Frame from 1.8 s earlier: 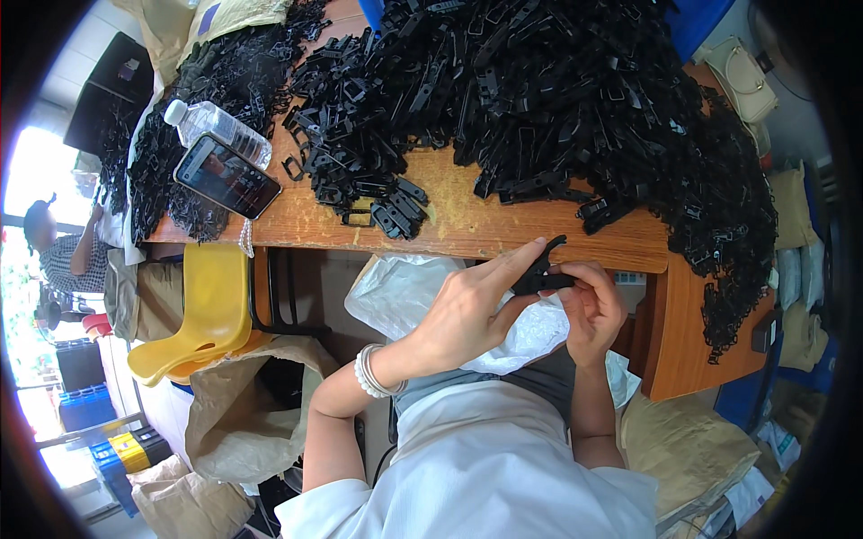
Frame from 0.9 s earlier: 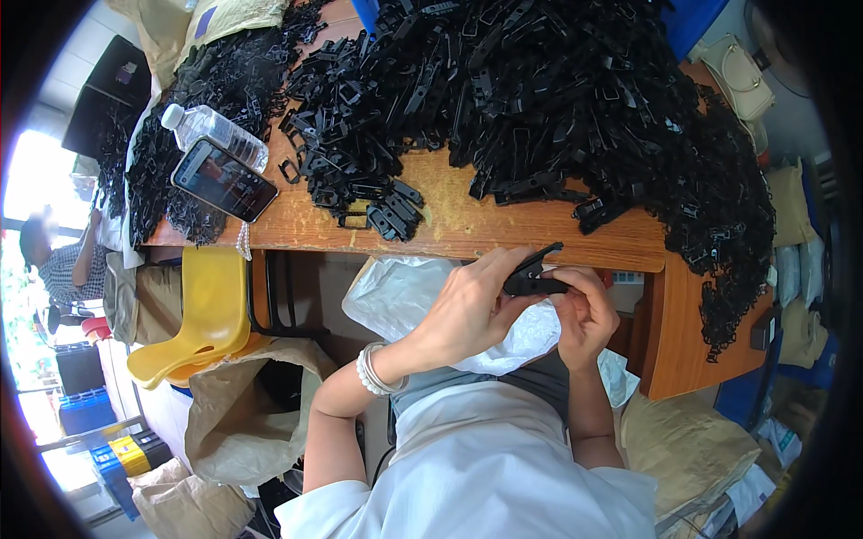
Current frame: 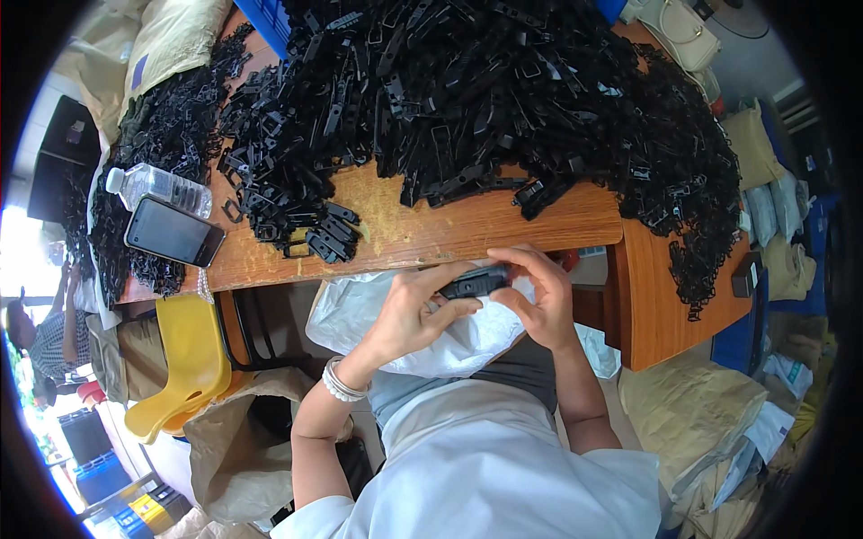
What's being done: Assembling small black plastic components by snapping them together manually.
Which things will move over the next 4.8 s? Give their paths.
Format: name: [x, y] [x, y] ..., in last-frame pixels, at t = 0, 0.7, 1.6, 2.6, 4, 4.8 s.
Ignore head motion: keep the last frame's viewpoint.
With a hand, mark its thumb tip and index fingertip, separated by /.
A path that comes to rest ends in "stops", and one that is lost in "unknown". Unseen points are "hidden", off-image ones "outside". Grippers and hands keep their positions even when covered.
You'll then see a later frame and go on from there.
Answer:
black plastic clip frame: hidden hidden [470, 246] [488, 270] [529, 243] [538, 255]
small black plastic insert: hidden hidden [579, 220] [496, 263] hidden hidden
black plastic clip arm: hidden hidden hidden hidden [528, 233] [534, 249]
left hand: [476, 309]/[471, 273] [319, 173]/[318, 172] [482, 266]/[482, 236] [482, 287]/[488, 249] [503, 217]/[506, 240] [551, 261]/[543, 266]
right hand: [489, 294]/[493, 259] [567, 241]/[563, 232] [582, 227]/[590, 221] [500, 289]/[503, 270] [549, 246]/[550, 243] [547, 266]/[552, 245]

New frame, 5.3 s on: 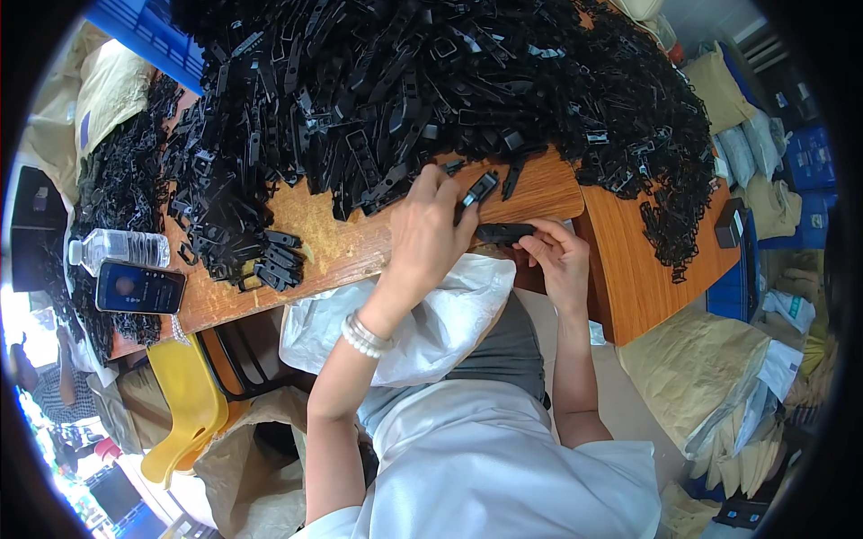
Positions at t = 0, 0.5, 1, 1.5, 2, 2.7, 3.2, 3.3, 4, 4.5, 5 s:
black plastic clip frame: [504, 234] [449, 289] [447, 278] [436, 287] hidden hidden hidden hidden hidden hidden hidden
black plastic clip arm: [479, 190] [443, 237] [438, 256] [427, 280] hidden hidden hidden hidden hidden hidden hidden
black plastic clip frame: hidden hidden hidden hidden hidden hidden [391, 228] [420, 250] [469, 269] [450, 257] [449, 271]
small black plastic insert: hidden hidden hidden hidden hidden hidden hidden hidden hidden [596, 155] [452, 265]
left hand: [466, 206]/[457, 194] [440, 236]/[452, 227] [445, 294]/[439, 244] [438, 313]/[431, 271] [236, 178]/[239, 170] [221, 182]/[217, 174] [381, 247]/[370, 216] [413, 265]/[408, 232] [460, 287]/[464, 258] [455, 270]/[449, 228] [428, 252]/[465, 237]
right hand: [523, 239]/[522, 224] [473, 283]/[464, 270] [465, 277]/[469, 243] [457, 292]/[448, 261] [452, 304]/[441, 293] [478, 283]/[468, 279] [553, 167]/[554, 160] [561, 162]/[562, 155] [582, 141]/[586, 134] [588, 138]/[592, 136] [484, 262]/[476, 258]

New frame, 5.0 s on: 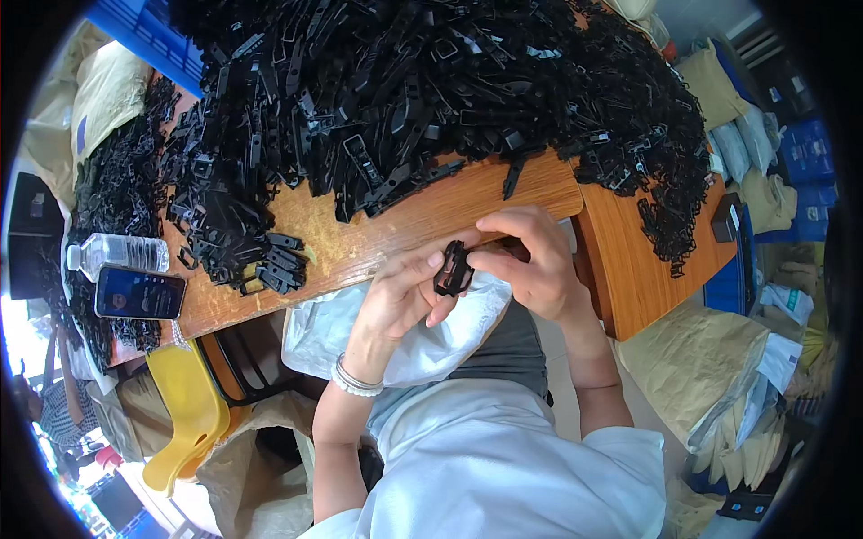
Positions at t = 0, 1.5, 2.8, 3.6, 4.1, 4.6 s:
black plastic clip frame: [453, 269] [456, 230] [446, 250] [438, 260] [423, 275] [439, 270]
black plastic clip arm: hidden [417, 194] [420, 240] [429, 251] [416, 271] hidden
left hand: [432, 251]/[467, 236] [417, 205]/[400, 197] [407, 242]/[423, 255] [396, 260]/[428, 266] [434, 276]/[429, 285] [295, 212]/[296, 206]
right hand: [488, 260]/[480, 257] [471, 234]/[470, 231] [472, 244]/[463, 240] [460, 255]/[458, 256] [440, 288]/[437, 261] [459, 267]/[452, 257]

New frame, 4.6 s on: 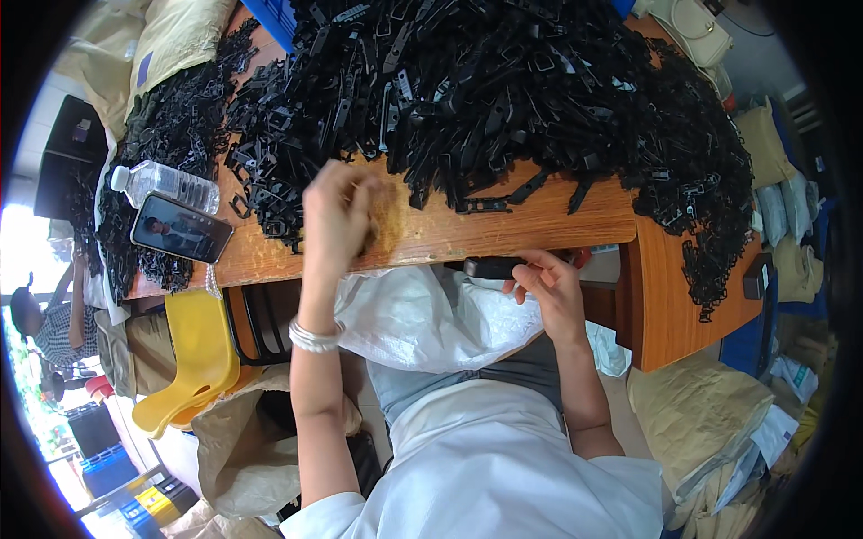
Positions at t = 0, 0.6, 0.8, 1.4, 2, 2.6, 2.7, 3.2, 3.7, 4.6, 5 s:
black plastic clip frame: [494, 268] [469, 278] [471, 277] [471, 251] [478, 280] [467, 301] hidden hidden hidden hidden hidden
black plastic clip arm: hidden hidden [301, 110] [453, 230] [471, 261] hidden hidden hidden hidden hidden hidden
bunch of black plastic clip arms: [343, 229] [343, 229] [343, 229] [343, 229] [343, 229] [343, 229] [343, 229] [361, 193] stops
black plastic clip frame: hidden hidden hidden hidden hidden hidden hidden hidden hidden [456, 245] [493, 262]
left hand: [367, 183]/[369, 177] [337, 131]/[322, 119] [312, 115]/[292, 111] [428, 252]/[437, 212] [462, 296]/[469, 244] [390, 288]/[394, 268] [328, 264]/[329, 248] [345, 237]/[344, 213] [357, 236]/[346, 222] [455, 257]/[449, 227] [493, 275]/[492, 245]
right hand: [515, 269]/[508, 259] [491, 280]/[485, 267] [493, 277]/[487, 266] [492, 258]/[487, 236] [496, 282]/[493, 235] [491, 300]/[483, 277] [489, 301]/[481, 281] [487, 304]/[474, 293] [481, 308]/[472, 295] [634, 208]/[637, 202] [622, 180]/[631, 183]

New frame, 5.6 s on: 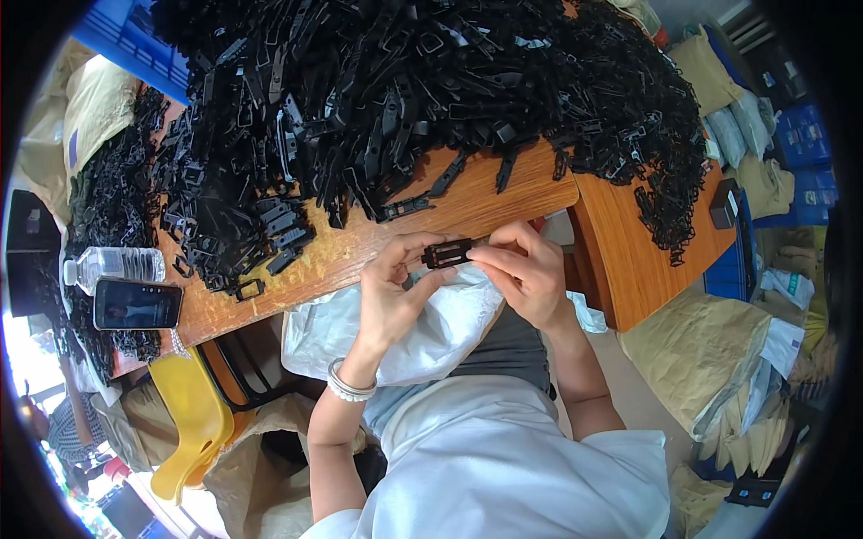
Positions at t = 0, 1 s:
black plastic clip frame: [448, 253] [438, 227]
small black plastic insert: [452, 252] [439, 225]
left hand: [447, 273]/[437, 237] [374, 233]/[377, 229]
right hand: [478, 263]/[474, 250] [462, 225]/[452, 226]

